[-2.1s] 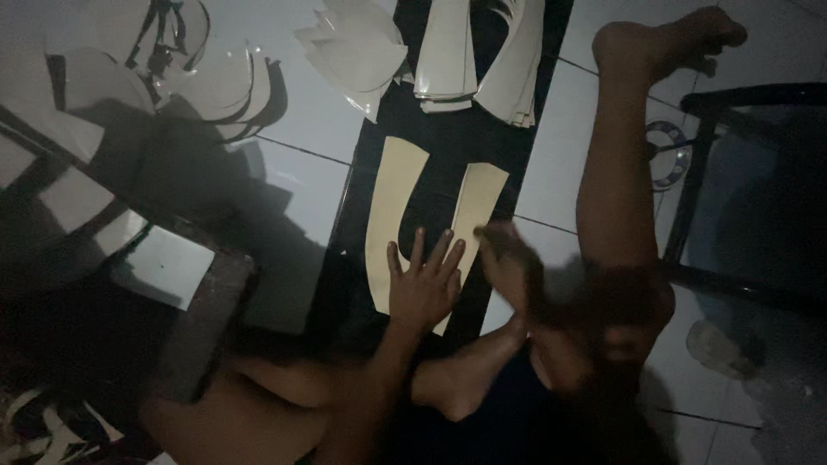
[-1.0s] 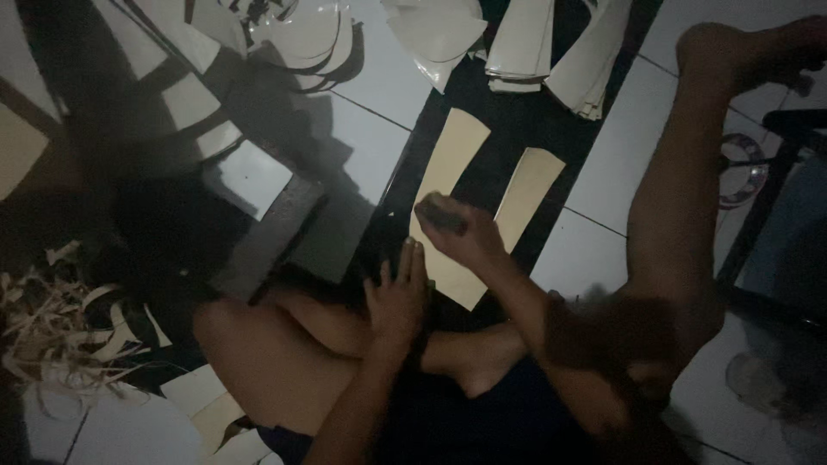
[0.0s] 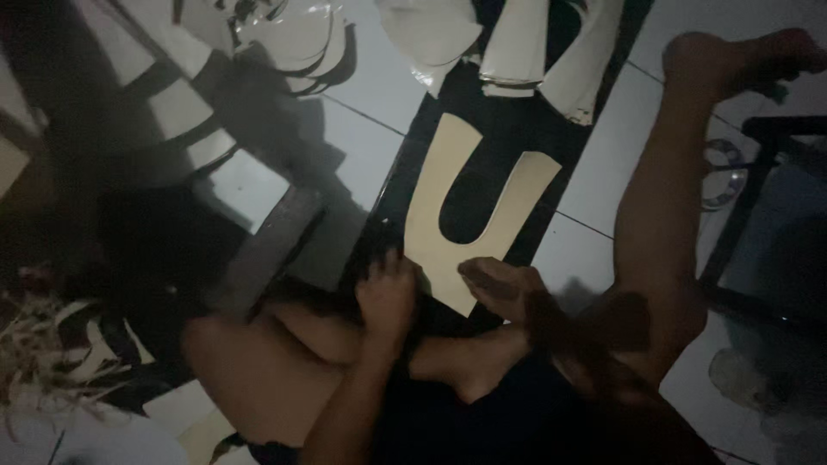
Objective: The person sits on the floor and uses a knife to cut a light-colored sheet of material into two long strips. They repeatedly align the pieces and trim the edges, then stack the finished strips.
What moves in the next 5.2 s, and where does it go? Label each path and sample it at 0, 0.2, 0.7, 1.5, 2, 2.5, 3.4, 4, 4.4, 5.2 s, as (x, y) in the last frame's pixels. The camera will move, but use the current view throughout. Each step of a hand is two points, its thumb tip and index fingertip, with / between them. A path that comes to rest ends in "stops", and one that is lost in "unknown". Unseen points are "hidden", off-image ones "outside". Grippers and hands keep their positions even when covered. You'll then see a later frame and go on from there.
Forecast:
cream U-shaped sheet piece: (446, 261) (460, 263) (533, 249) (520, 300) (645, 288) (705, 308) outside outside outside outside
small dark hammer: (488, 282) (520, 257) (558, 209) (559, 220) stops
left hand: (404, 274)/(400, 265) (403, 276)/(396, 259) (451, 270)/(455, 248) (415, 254)/(404, 242) (431, 286)/(421, 256) (475, 285)/(467, 250) (379, 225)/(373, 230) (392, 224)/(382, 223) (91, 165)/outside unknown
right hand: (470, 282)/(460, 262) (505, 266)/(508, 258) (556, 236)/(554, 211) (512, 277)/(490, 252) (581, 272)/(572, 258) (594, 285)/(583, 254) (634, 15)/(636, 10) (482, 123)/(492, 91) (478, 208)/(482, 182) (488, 204)/(488, 187)

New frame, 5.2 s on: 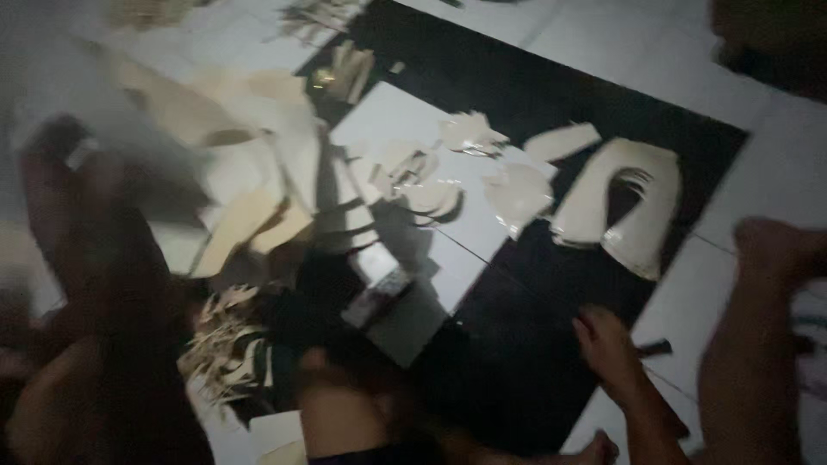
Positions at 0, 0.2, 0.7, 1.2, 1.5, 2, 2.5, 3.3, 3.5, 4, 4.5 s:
small dark hammer: (653, 350) (653, 350) (653, 350) (653, 350) (653, 350) (653, 350) (653, 350) (653, 350) (657, 351) (617, 335) (617, 324)
cream U-shaped sheet piece with tan tip: (110, 155) (423, 191) (492, 252) (481, 241) (466, 262) (464, 274) (468, 277) (473, 284) (478, 290) stops
left hand: (188, 210)/(155, 180) (465, 306)/(448, 262) (563, 258)/(531, 260) (483, 292)/(500, 271) (472, 306)/(477, 299) (526, 332)/(540, 311) (533, 338)/(543, 325) (546, 331)/(552, 325) (560, 325)/(564, 313) (556, 328)/(571, 312) (555, 330)/(568, 316)
right hand: (577, 321)/(579, 308) (580, 347)/(567, 327) (672, 312)/(644, 313) (542, 326)/(550, 309) (555, 324)/(556, 322) (561, 329)/(557, 315) (570, 330)/(559, 321) (633, 335)/(636, 320) (647, 364)/(669, 355) (602, 337)/(608, 349) (599, 322)/(601, 322)

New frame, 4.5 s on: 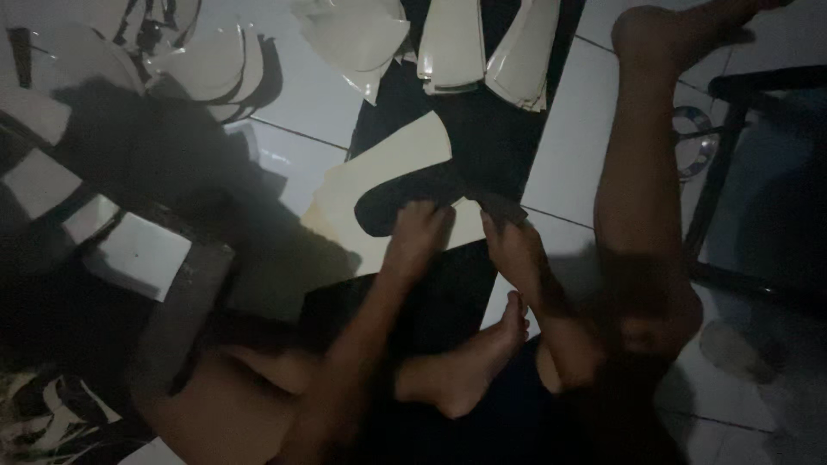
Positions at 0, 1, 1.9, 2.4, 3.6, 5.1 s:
small dark hammer: (499, 209) (477, 220) (475, 229) (475, 222) stops
cream U-shaped sheet piece with tan tip: (340, 217) (335, 215) (342, 216) (342, 215) (343, 214) (360, 226)
left hand: (437, 234)/(447, 214) (430, 230)/(437, 210) (427, 232)/(430, 220) (421, 234)/(422, 218) (420, 235)/(423, 223) (438, 234)/(436, 223)
right hand: (483, 218)/(483, 213) (463, 232)/(473, 219) (455, 232)/(453, 214) (456, 228)/(454, 209) (465, 230)/(467, 223) (465, 233)/(471, 223)

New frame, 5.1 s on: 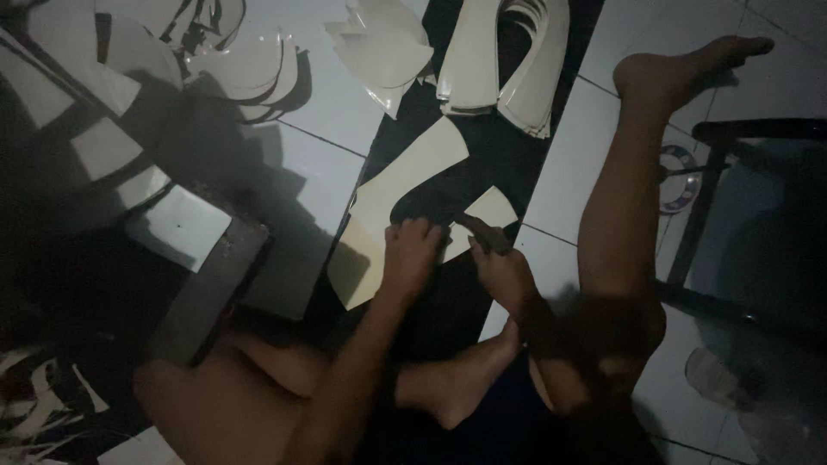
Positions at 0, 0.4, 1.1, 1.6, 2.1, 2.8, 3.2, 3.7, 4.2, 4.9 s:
small dark hammer: (485, 234) (484, 235) (479, 239) (471, 240) (467, 244) (470, 241) (490, 238) (486, 233) (488, 240) (476, 241)
cream U-shaped sheet piece with tan tip: (370, 232) (370, 236) (363, 239) (363, 233) (361, 238) (358, 241) (371, 243) (384, 246) (384, 249) (437, 267)
left hand: (444, 244)/(443, 234) (435, 248)/(443, 234) (441, 243)/(431, 232) (429, 247)/(437, 234) (437, 244)/(424, 235) (418, 253)/(430, 241) (438, 245)/(435, 236) (446, 248)/(451, 237) (447, 246)/(450, 236) (440, 245)/(443, 241)
right hand: (472, 245)/(476, 236) (472, 243)/(473, 231) (469, 247)/(471, 236) (463, 250)/(458, 226) (456, 253)/(460, 240) (451, 249)/(443, 227) (469, 243)/(471, 235) (470, 242)/(465, 217) (469, 246)/(473, 229) (462, 253)/(464, 241)

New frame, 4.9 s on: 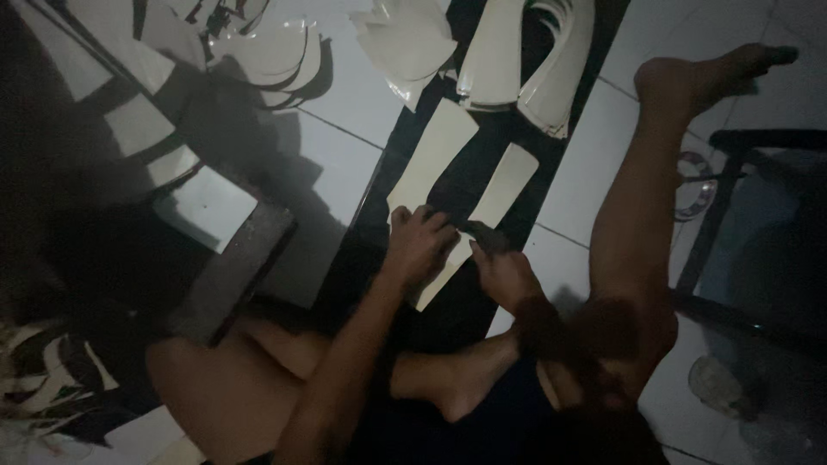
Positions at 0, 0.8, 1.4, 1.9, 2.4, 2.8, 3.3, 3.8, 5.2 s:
small dark hammer: (487, 238) (485, 243) (508, 237) (484, 235) (483, 238) (490, 244) (484, 240) (478, 245) (499, 238)
cream U-shaped sheet piece with tan tip: (447, 262) (446, 262) (468, 262) (460, 263) (458, 265) (460, 266) (457, 261) (450, 264) (475, 252)
left hand: (451, 240)/(454, 236) (448, 240)/(449, 233) (463, 236)/(453, 231) (449, 247)/(447, 230) (446, 255)/(450, 241) (446, 253)/(449, 245) (435, 253)/(443, 244) (436, 246)/(434, 235) (450, 248)/(463, 230)
right hand: (472, 249)/(475, 238) (467, 245)/(467, 224) (495, 246)/(495, 234) (473, 247)/(474, 231) (473, 246)/(477, 233) (475, 248)/(479, 238) (473, 249)/(478, 243) (469, 256)/(472, 246) (487, 247)/(498, 246)

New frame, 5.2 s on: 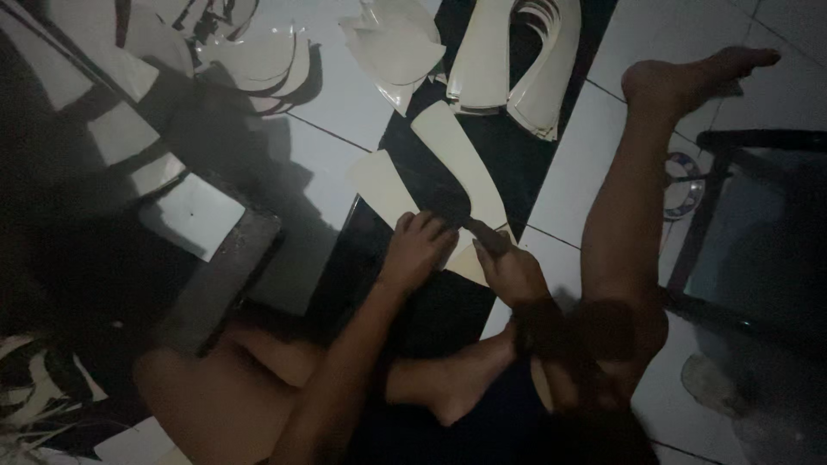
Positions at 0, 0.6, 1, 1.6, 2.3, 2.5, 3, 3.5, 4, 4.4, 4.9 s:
cream U-shaped sheet piece with tan tip: (465, 252) (484, 227) (463, 247) (483, 222) (488, 205) (488, 206) (486, 212) (488, 210) (489, 211) (490, 209) (489, 203)
left hand: (441, 248)/(453, 231) (443, 247)/(444, 234) (441, 246)/(446, 238) (435, 245)/(435, 232) (448, 245)/(453, 237) (447, 249)/(454, 240) (443, 248)/(442, 237) (440, 248)/(443, 240) (433, 247)/(433, 240) stops
right hand: (477, 247)/(488, 246) (471, 252)/(480, 251) (472, 251)/(475, 245) (467, 260)/(475, 256) (483, 249)/(487, 248) (477, 253)/(487, 246) (474, 258)/(478, 249) (474, 255)/(477, 246) (471, 255)/(477, 246) (469, 254)/(467, 235) (475, 247)/(479, 242)

